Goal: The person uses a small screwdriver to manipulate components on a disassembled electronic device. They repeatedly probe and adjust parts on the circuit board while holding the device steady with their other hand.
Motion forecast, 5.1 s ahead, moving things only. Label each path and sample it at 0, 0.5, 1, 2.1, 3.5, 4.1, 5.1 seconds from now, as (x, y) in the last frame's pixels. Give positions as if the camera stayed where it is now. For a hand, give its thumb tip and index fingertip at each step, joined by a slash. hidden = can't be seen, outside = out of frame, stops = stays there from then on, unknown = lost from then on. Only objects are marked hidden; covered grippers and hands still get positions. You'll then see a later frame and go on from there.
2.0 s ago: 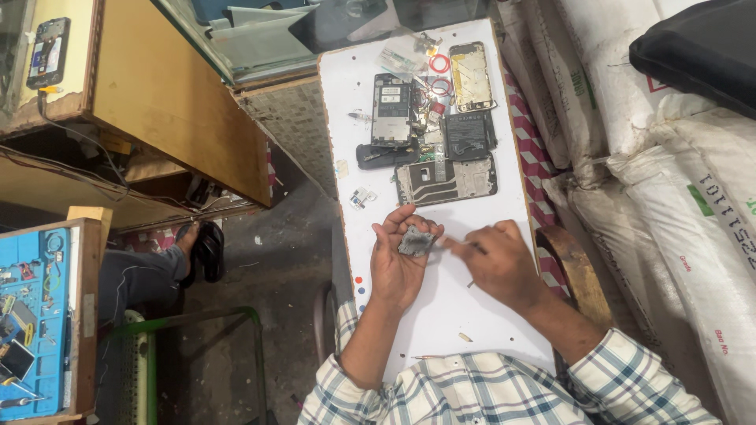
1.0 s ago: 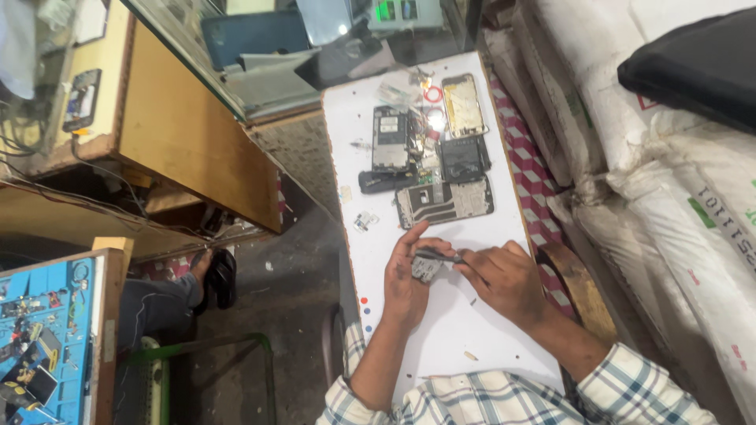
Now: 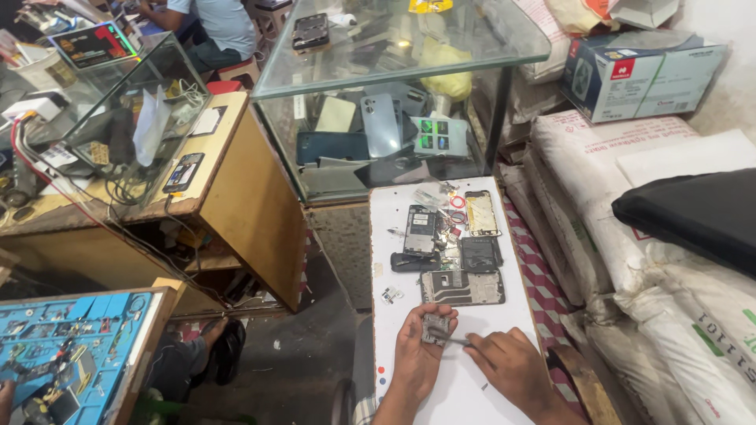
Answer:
small phone circuit board: (435, 328) (438, 336) (436, 335) (442, 344) (450, 377) (471, 350) (449, 325)
small black screwdriver tool: (461, 342) (467, 336) (464, 341) (460, 347) (471, 409) (493, 379) (493, 359)
left hand: (413, 315)/(434, 308) (415, 317)/(434, 322) (416, 317)/(431, 321) (430, 326)/(441, 313) (427, 320)/(435, 315) (455, 338)/(477, 336) (431, 323)/(453, 314)
right hand: (468, 352)/(471, 338) (474, 347)/(474, 331) (470, 354)/(471, 337) (468, 358)/(466, 338) (455, 407)/(453, 360) (476, 362)/(481, 350) (476, 357)/(483, 326)

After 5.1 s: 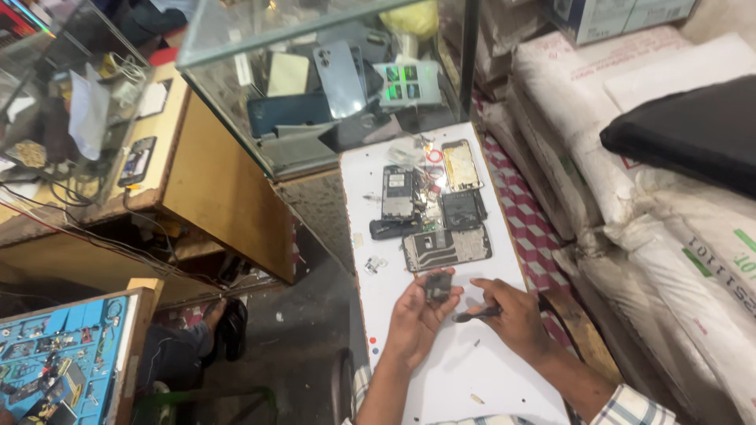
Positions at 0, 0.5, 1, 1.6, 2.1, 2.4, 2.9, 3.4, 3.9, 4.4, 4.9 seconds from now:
small phone circuit board: (437, 286) (448, 295) (454, 301) (450, 303) (459, 309) (459, 307) (461, 309) (447, 299) (439, 293) (432, 290) (443, 299)
small black screwdriver tool: (484, 313) (469, 305) (482, 293) (477, 303) (482, 307) (478, 308) (484, 297) (474, 311) (478, 301) (466, 303) (474, 294)
left hand: (418, 287)/(441, 274) (431, 296)/(446, 275) (442, 312)/(450, 287) (444, 312)/(449, 282) (459, 326)/(455, 290) (462, 326)/(453, 288) (463, 329)/(454, 289) (452, 316)/(442, 281) (439, 308)/(431, 275) (436, 304)/(426, 273) (440, 309)/(433, 279)
right hand: (467, 313)/(473, 282) (466, 309)/(472, 295) (479, 299)/(483, 294) (475, 306)/(483, 300) (476, 312)/(479, 304) (474, 311)/(480, 304) (480, 303)/(485, 300) (470, 316)/(477, 307) (468, 303)/(475, 298) (468, 307)/(476, 302) (471, 303)/(475, 292)

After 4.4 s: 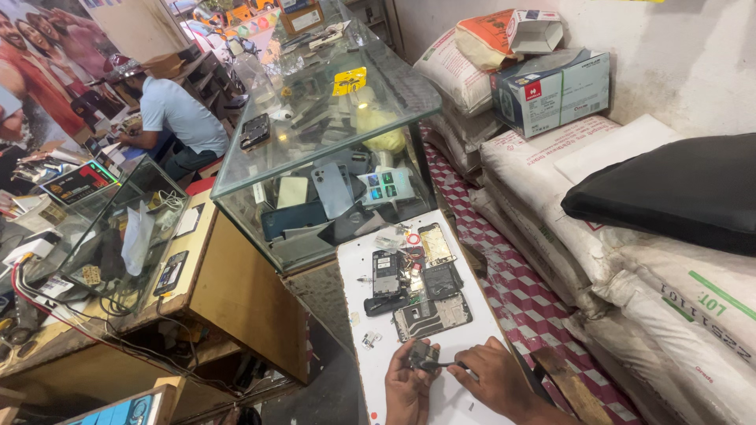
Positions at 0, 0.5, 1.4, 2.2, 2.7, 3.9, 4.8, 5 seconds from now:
small phone circuit board: (422, 357) (434, 365) (426, 359) (425, 360) (431, 364) (439, 370) stops
left hand: (425, 370)/(416, 341) (430, 375)/(424, 347) (420, 371)/(415, 345) (420, 372)/(416, 346) (422, 374)/(421, 348) (445, 388)/(435, 352) stops
right hand: (453, 368)/(460, 363) (454, 364)/(458, 353) (454, 367)/(459, 360) (453, 370)/(460, 362) (454, 367)/(460, 359) (456, 367)/(461, 359) (459, 374)/(453, 355) (462, 368)/(454, 349)

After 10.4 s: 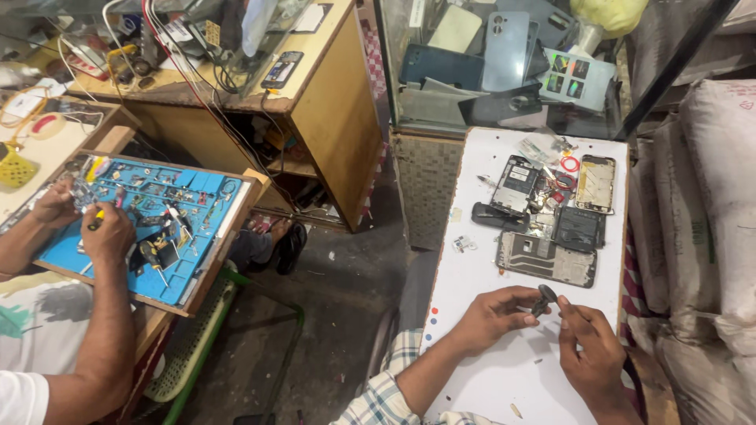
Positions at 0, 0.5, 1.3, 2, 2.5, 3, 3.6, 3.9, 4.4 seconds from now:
small phone circuit board: (540, 303) (539, 306) (534, 307) (531, 306) (527, 305) (527, 302) stops
small black screwdriver tool: (567, 306) (566, 309) (568, 313) (570, 315) (566, 319) (559, 323) stops
left hand: (535, 321)/(542, 295) (532, 323)/(538, 298) (531, 324)/(535, 298) (530, 322)/(532, 296) (529, 320)/(534, 290) (525, 313)/(529, 282) (516, 308)/(522, 279) (511, 306)/(519, 278) (515, 310)/(523, 282)
right hand: (563, 320)/(560, 297) (563, 324)/(559, 299) (566, 332)/(561, 298) (564, 333)/(561, 302) (560, 336)/(556, 307) (550, 335)/(543, 310) stops

